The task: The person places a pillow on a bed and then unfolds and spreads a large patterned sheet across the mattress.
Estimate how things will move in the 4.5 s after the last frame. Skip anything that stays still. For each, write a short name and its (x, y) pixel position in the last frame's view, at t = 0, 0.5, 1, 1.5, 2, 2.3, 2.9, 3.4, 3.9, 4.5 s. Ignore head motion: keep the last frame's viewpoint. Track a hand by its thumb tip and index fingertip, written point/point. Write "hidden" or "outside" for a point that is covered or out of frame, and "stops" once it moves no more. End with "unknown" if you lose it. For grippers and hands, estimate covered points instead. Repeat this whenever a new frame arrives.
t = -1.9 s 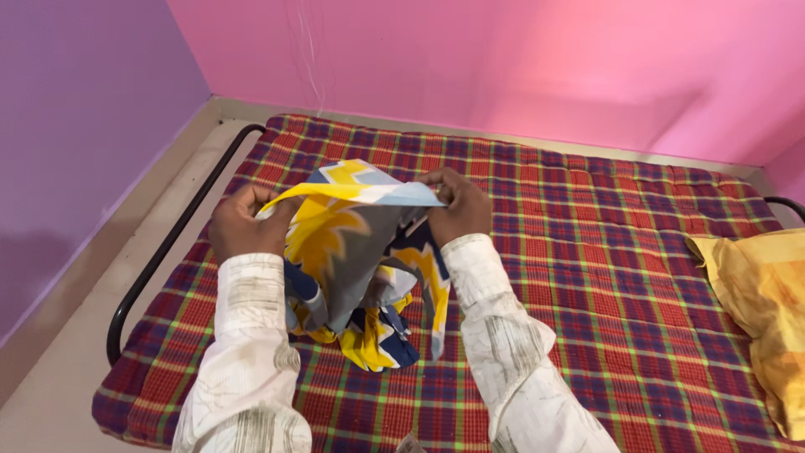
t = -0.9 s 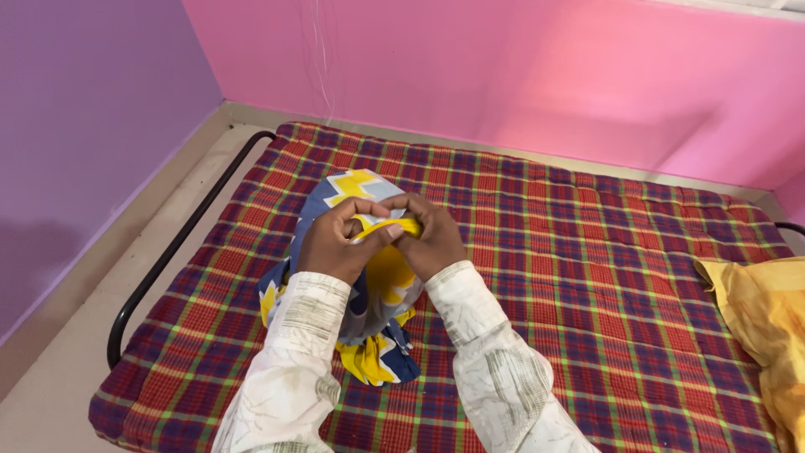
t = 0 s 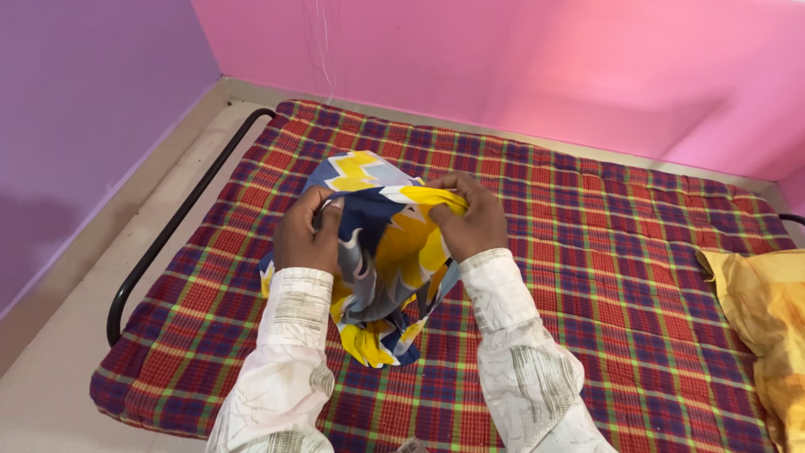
yellow, blue and grey patterned sheet: (375, 254) (373, 270) (385, 253) (378, 254) (373, 260) (373, 258) (383, 258) (393, 261) (394, 261) (373, 267)
left hand: (339, 204)/(339, 207) (374, 215)/(373, 220) (377, 208)/(358, 226) (307, 214)/(288, 237) (367, 222)/(352, 225) (366, 224)/(350, 230) (351, 226)/(333, 230) (352, 232)/(336, 234) (343, 235)/(329, 249) (365, 241)/(360, 252)
right hand: (432, 207)/(434, 189) (378, 228)/(380, 215) (439, 176)/(444, 174) (479, 177)/(478, 182) (369, 218)/(366, 192) (372, 219)/(378, 228) (439, 179)/(434, 192) (488, 176)/(477, 191) (494, 185)/(486, 200) (388, 240)/(374, 241)

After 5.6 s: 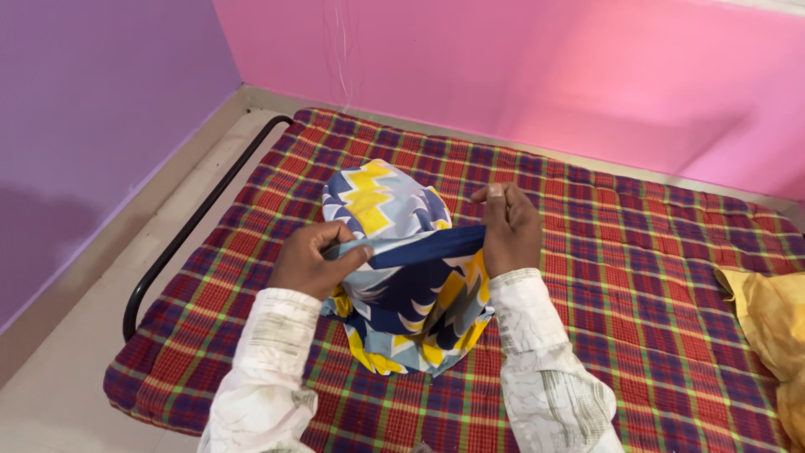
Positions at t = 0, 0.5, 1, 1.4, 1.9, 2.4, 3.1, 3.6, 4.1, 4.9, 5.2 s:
left hand: (369, 252)/(351, 260) (393, 237)/(389, 248) (400, 247)/(399, 239) (403, 234)/(394, 233) (406, 227)/(391, 242) (386, 231)/(368, 247) (379, 231)/(376, 258) (375, 251)/(364, 265) (380, 245)/(360, 265) (370, 227)/(354, 259) (372, 239)/(354, 264)
right hand: (487, 184)/(472, 203) (395, 226)/(400, 246) (392, 235)/(402, 244) (398, 226)/(413, 231) (411, 211)/(422, 216) (447, 200)/(461, 211) (388, 239)/(402, 252) (492, 194)/(496, 213) (451, 215)/(450, 202) (405, 222)/(416, 228) (432, 212)/(442, 216)

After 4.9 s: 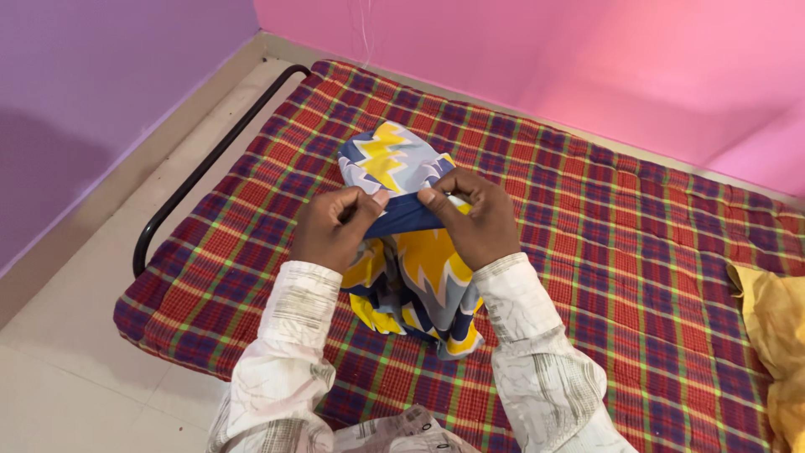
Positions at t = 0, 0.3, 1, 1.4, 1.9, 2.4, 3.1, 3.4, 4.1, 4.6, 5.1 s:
yellow, blue and grey patterned sheet: (409, 239) (409, 239) (413, 240) (403, 244) (388, 258) (394, 241) (414, 245) (414, 247) (390, 238) (404, 234) (405, 229)
left hand: (385, 197)/(366, 229) (386, 210)/(365, 234) (357, 218)/(327, 244) (355, 202)/(336, 227) (383, 216)/(361, 236) (360, 200)/(347, 226) (310, 229)/(291, 234) (315, 213)/(294, 224) (371, 261)/(359, 246) (305, 227)/(291, 225) (297, 200)/(299, 203)
right hand: (422, 193)/(432, 201) (450, 185)/(460, 190) (521, 173)/(527, 182) (482, 178)/(494, 175) (380, 213)/(376, 232) (427, 179)/(430, 180) (576, 165)/(574, 173) (550, 173)/(551, 177) (397, 221)/(397, 223) (490, 187)/(484, 190) (505, 201)/(494, 206)

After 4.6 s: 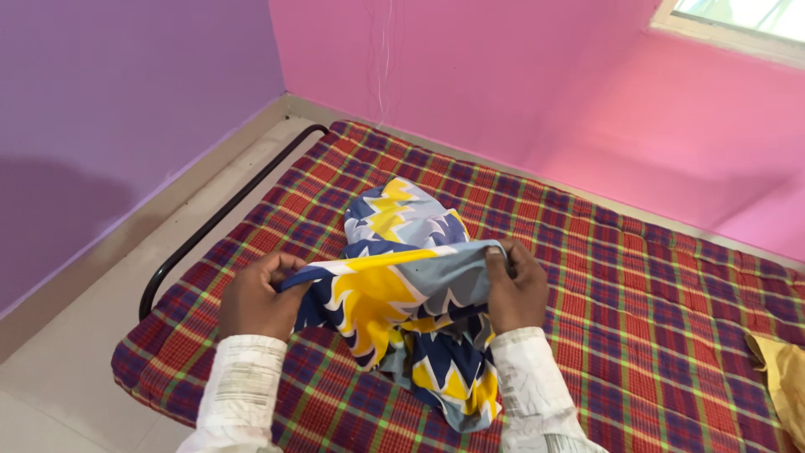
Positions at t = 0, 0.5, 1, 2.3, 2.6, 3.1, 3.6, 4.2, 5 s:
yellow, blue and grey patterned sheet: (409, 289) (411, 283) (415, 288) (416, 279) (413, 281) (411, 283) (425, 287) (431, 279) (435, 271)
left hand: (316, 276)/(304, 274) (311, 252)/(313, 254) (395, 323)/(385, 313) (388, 274)/(386, 274) (397, 277)/(391, 274) (400, 283)/(394, 273) (376, 297)/(361, 292) (402, 294)/(407, 280) (436, 293)/(435, 257)
right hand: (494, 248)/(488, 251) (510, 262)/(500, 265) (482, 250)/(471, 262) (434, 294)/(439, 275) (427, 296)/(448, 284) (433, 298)/(450, 284) (505, 279)/(513, 272) (448, 328)/(461, 289) (444, 268)/(440, 264)

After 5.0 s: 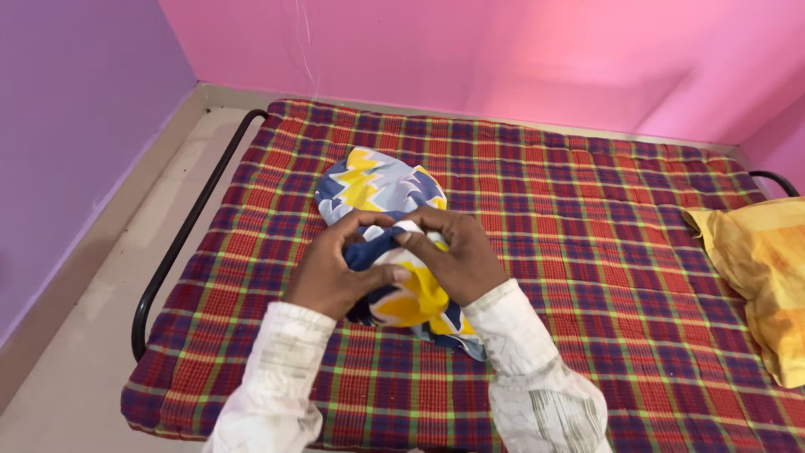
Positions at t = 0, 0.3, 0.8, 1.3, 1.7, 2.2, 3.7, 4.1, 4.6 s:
yellow, blue and grey patterned sheet: (392, 245) (385, 252) (378, 226) (398, 261) (402, 252) (377, 209) (388, 205) (375, 197) (399, 250)
left hand: (399, 266)/(389, 231) (352, 231)/(359, 222) (268, 148)/(272, 147) (415, 242)/(385, 184) (376, 185)/(367, 157) (230, 69)/(209, 48) (278, 50)/(282, 17) (246, 25)/(243, 26) (404, 185)/(419, 130)
right hand: (400, 240)/(396, 237) (401, 245)/(414, 236) (458, 193)/(459, 179) (414, 211)/(407, 205) (396, 212)/(404, 204) (460, 175)/(471, 165) (444, 190)/(455, 187) (480, 171)/(483, 157) (423, 192)/(430, 169)

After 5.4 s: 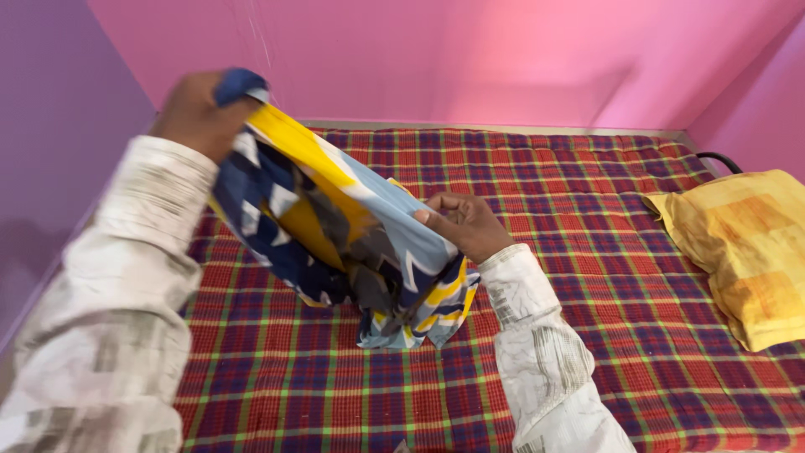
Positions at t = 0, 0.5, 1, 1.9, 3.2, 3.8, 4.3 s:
yellow, blue and grey patterned sheet: (352, 233) (317, 219) (380, 270) (351, 229) (349, 223) (357, 228) (342, 217)
left hand: (257, 102)/(259, 93) (83, 74)/(68, 57) (393, 221)/(411, 169) (279, 121)/(276, 104) (254, 105)/(247, 89) (267, 122)/(256, 103) (178, 82)/(161, 56)
right hand: (414, 218)/(416, 222) (443, 215)/(444, 215) (401, 216)/(392, 213) (424, 199)/(430, 204) (430, 209)/(445, 201) (451, 203)/(448, 203) (463, 211)/(462, 203)

